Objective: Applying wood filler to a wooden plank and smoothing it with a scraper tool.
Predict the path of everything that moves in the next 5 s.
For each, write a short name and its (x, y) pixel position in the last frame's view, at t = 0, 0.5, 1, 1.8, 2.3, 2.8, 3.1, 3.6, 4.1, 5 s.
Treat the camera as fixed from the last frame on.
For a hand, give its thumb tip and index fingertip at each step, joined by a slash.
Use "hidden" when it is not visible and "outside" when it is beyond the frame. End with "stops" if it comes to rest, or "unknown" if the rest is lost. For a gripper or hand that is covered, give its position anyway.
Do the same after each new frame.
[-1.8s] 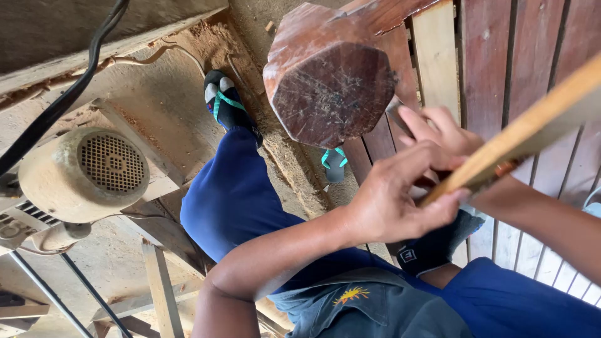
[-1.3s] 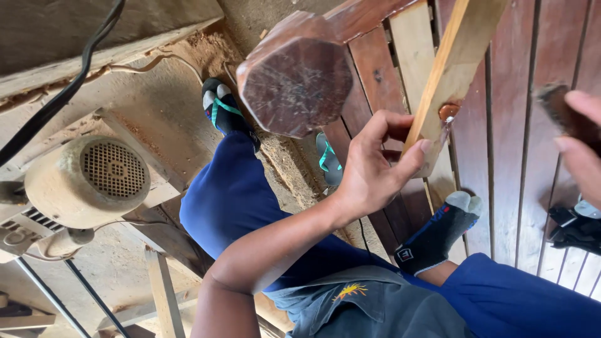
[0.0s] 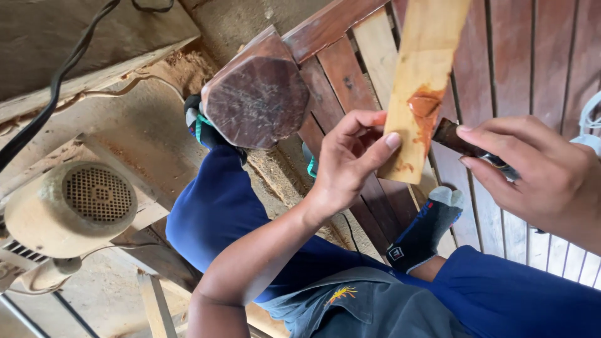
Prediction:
light wooden board with filler: (424, 75) (450, 56) (461, 69) (472, 145) (465, 146) (462, 149) (460, 156) (460, 151) (465, 145) (428, 62)
black-handled chisel scraper: (484, 155) (470, 144) (479, 157) (350, 83) (347, 81) (344, 80) (352, 79) (346, 77) (359, 95) (468, 143)
left hand: (393, 144)/(390, 123) (402, 150)/(396, 127) (408, 161)/(405, 136) (422, 186)/(425, 160) (421, 187)/(422, 160) (419, 187)/(423, 157) (420, 190)/(416, 169) (419, 189)/(417, 166) (416, 188)/(415, 162) (408, 145)/(396, 119)
right hand: (475, 159)/(470, 128) (476, 152)/(466, 127) (467, 141)/(442, 109) (347, 94)/(345, 63) (346, 92)/(344, 61) (350, 95)/(341, 67) (356, 92)/(349, 62) (352, 92)/(344, 61) (364, 112)/(358, 81) (474, 154)/(464, 122)

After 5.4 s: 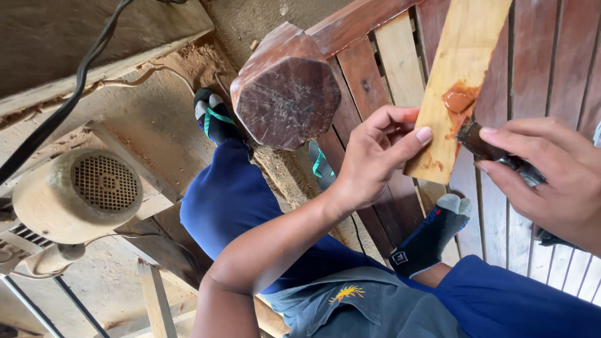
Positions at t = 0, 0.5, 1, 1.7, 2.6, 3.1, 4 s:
light wooden board with filler: (460, 75) (443, 51) (438, 47) (501, 138) (501, 140) (499, 142) (429, 72)
black-handled chisel scraper: (502, 156) (505, 147) (498, 155) (377, 82) (374, 77) (373, 75) (534, 64)
left hand: (421, 137)/(421, 119) (419, 136)/(408, 110) (418, 131)/(401, 100) (442, 178)/(442, 158) (442, 182)/(442, 163) (443, 182)/(442, 162) (408, 134)/(404, 115)
right hand: (487, 163)/(491, 130) (502, 151)/(500, 119) (501, 148)/(477, 128) (376, 95)/(378, 65) (373, 91)/(373, 62) (375, 94)/(372, 67) (531, 73)/(539, 25)

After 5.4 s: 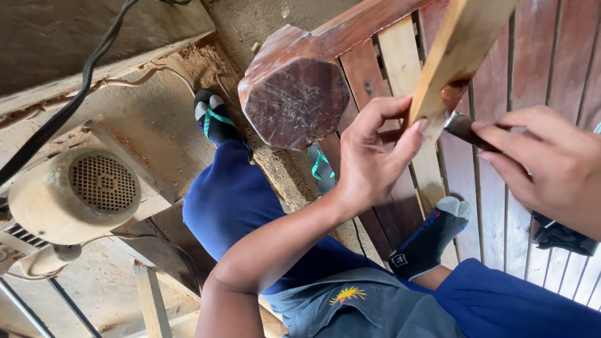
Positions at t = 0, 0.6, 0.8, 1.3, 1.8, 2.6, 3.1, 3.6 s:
light wooden board with filler: (460, 52) (456, 48) (438, 49) (441, 55) (457, 32) (542, 146) (518, 180) (513, 180)
black-handled chisel scraper: (484, 141) (492, 116) (506, 121) (497, 127) (491, 112) (455, 99) (363, 87) (359, 82)
left hand: (423, 130)/(413, 103) (424, 132)/(416, 108) (416, 123)/(408, 99) (414, 115)/(411, 92) (422, 123)/(414, 96) (461, 191)/(468, 168) (457, 208)/(468, 183) (454, 209)/(470, 182)
right hand: (493, 149)/(484, 123) (498, 131)/(493, 105) (509, 136)/(503, 102) (499, 136)/(494, 107) (500, 126)/(497, 97) (443, 114)/(437, 80) (366, 103)/(365, 75) (364, 99)/(359, 73)

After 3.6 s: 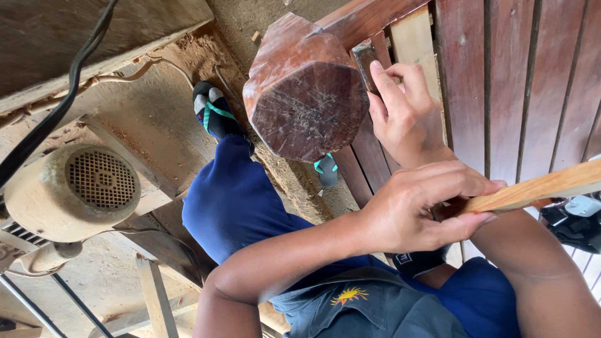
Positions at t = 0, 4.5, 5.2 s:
light wooden board with filler: (545, 188) (508, 174) (503, 173)
black-handled chisel scraper: (371, 75) hidden (420, 49)
left hand: (476, 217)/(495, 189) (429, 217)/(439, 200) (426, 216)/(434, 197)
right hand: (376, 93)/(372, 66) (453, 19)/(468, 29) (426, 51)/(413, 38)

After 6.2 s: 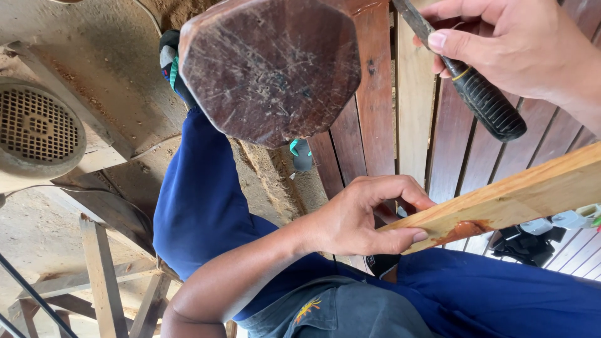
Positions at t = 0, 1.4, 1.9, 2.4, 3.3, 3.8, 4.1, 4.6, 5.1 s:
light wooden board with filler: (512, 199) (474, 57) (487, 56) (497, 71) (510, 46) (489, 53) (585, 216) (548, 222) (543, 224)
black-handled chisel scraper: (458, 70) outside (534, 136) (548, 158) (553, 140) (579, 153) (461, 84) hidden hidden
left hand: (415, 237)/(425, 218) (435, 144)/(424, 116) (452, 152)/(438, 122) (443, 149)/(443, 119) (446, 153)/(440, 119) (430, 175)/(417, 134) (472, 251)/(483, 227) (458, 254)/(469, 228) (453, 254)/(468, 228)
right hand: (438, 42)/(412, 16) outside (544, 152)/(537, 115) (531, 161)/(542, 128) (564, 144)/(542, 128) (576, 134)/(547, 97) (447, 93)/(453, 52) (378, 92)/(382, 55) (378, 93)/(373, 53)

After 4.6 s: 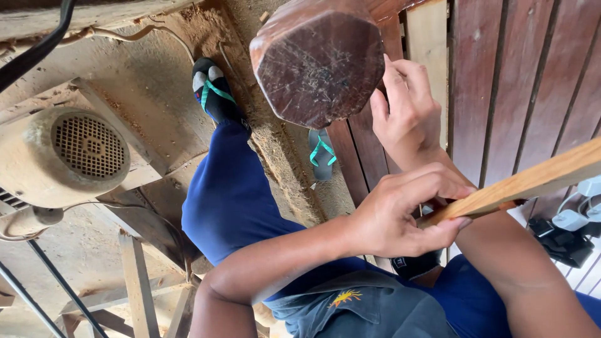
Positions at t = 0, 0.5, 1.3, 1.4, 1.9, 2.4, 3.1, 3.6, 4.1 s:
light wooden board with filler: (531, 184) (527, 186) (520, 187) (518, 187) (517, 188) (518, 189) (522, 192) (515, 155) (482, 95)
black-handled chisel scraper: hidden hidden hidden hidden hidden hidden (376, 100) (454, 86) (600, 118)
left hand: (457, 221)/(465, 196) (454, 222)/(464, 196) (451, 223)/(458, 199) (450, 224)/(457, 199) (450, 224)/(457, 200) (448, 225)/(452, 201) (450, 227)/(458, 204) (447, 208)/(448, 183) (448, 157)/(436, 131)
right hand: (381, 91)/(382, 58) (380, 91)/(374, 56) (381, 87)/(373, 74) (381, 86)/(374, 75) (385, 90)/(383, 67) (382, 94)/(378, 72) (373, 111)/(372, 79) (481, 109)/(465, 77) (584, 144)/(597, 100)

